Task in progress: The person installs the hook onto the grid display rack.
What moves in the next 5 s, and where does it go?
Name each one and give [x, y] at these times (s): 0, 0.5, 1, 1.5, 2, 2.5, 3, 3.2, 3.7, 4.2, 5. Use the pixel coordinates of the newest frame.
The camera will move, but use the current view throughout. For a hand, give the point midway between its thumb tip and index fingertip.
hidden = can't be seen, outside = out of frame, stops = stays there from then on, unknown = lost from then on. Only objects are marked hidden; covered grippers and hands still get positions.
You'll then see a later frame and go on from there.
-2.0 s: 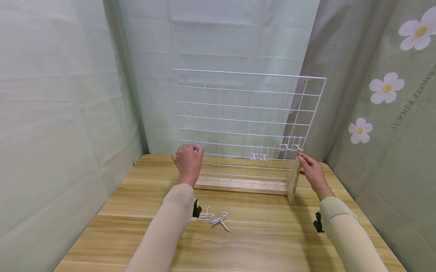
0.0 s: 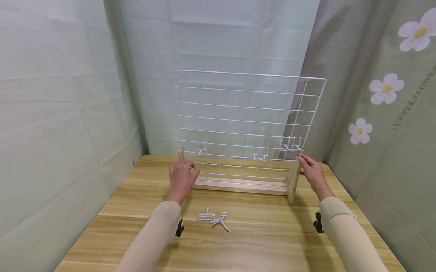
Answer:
left hand: [187, 168] [195, 180] [200, 191] [202, 199] [200, 203] [197, 210] [198, 213] stops

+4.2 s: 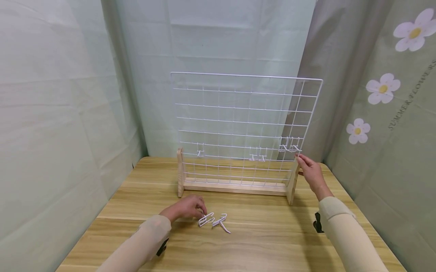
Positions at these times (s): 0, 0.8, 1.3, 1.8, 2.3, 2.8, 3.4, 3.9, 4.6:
white metal hook: [206, 218] [206, 218] [206, 218] [208, 216] [207, 213] [207, 209] [207, 205] [211, 189] [215, 171]
left hand: [197, 217] [197, 218] [196, 218] [196, 216] [195, 213] [195, 210] [197, 206] [202, 192] [207, 173]

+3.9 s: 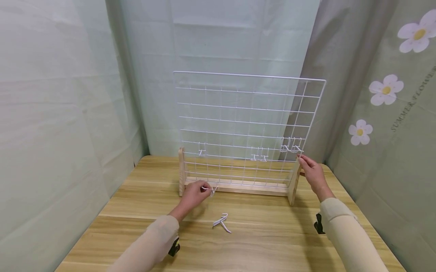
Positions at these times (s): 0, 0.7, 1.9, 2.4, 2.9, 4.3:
white metal hook: [213, 189] [216, 170] [213, 149] stops
left hand: [203, 192] [208, 173] [205, 152] [206, 153] [206, 158] [219, 180]

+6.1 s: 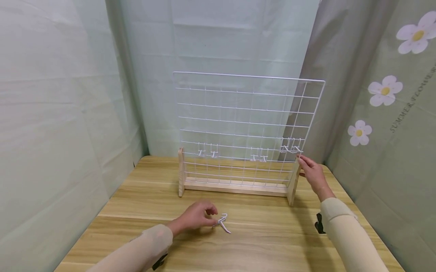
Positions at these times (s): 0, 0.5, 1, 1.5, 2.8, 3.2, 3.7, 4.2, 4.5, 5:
white metal hook: [221, 221] [222, 222] [222, 221] [221, 223] [221, 223] [221, 223] [220, 221] [219, 210] [222, 202] [225, 187]
left hand: [209, 221] [209, 223] [209, 222] [207, 215] [209, 229] [208, 229] [207, 223] [208, 212] [211, 205] [215, 190]

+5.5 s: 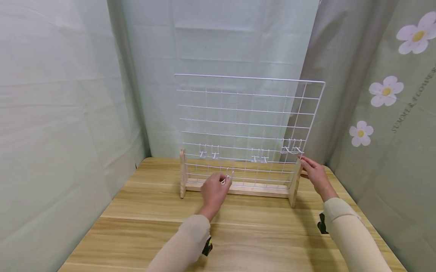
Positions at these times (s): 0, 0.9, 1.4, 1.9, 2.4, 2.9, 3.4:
white metal hook: [228, 178] [227, 156] [229, 152] [229, 150] [229, 152] stops
left hand: [219, 181] [219, 161] [220, 157] [220, 156] [220, 158] [222, 157] [221, 162]

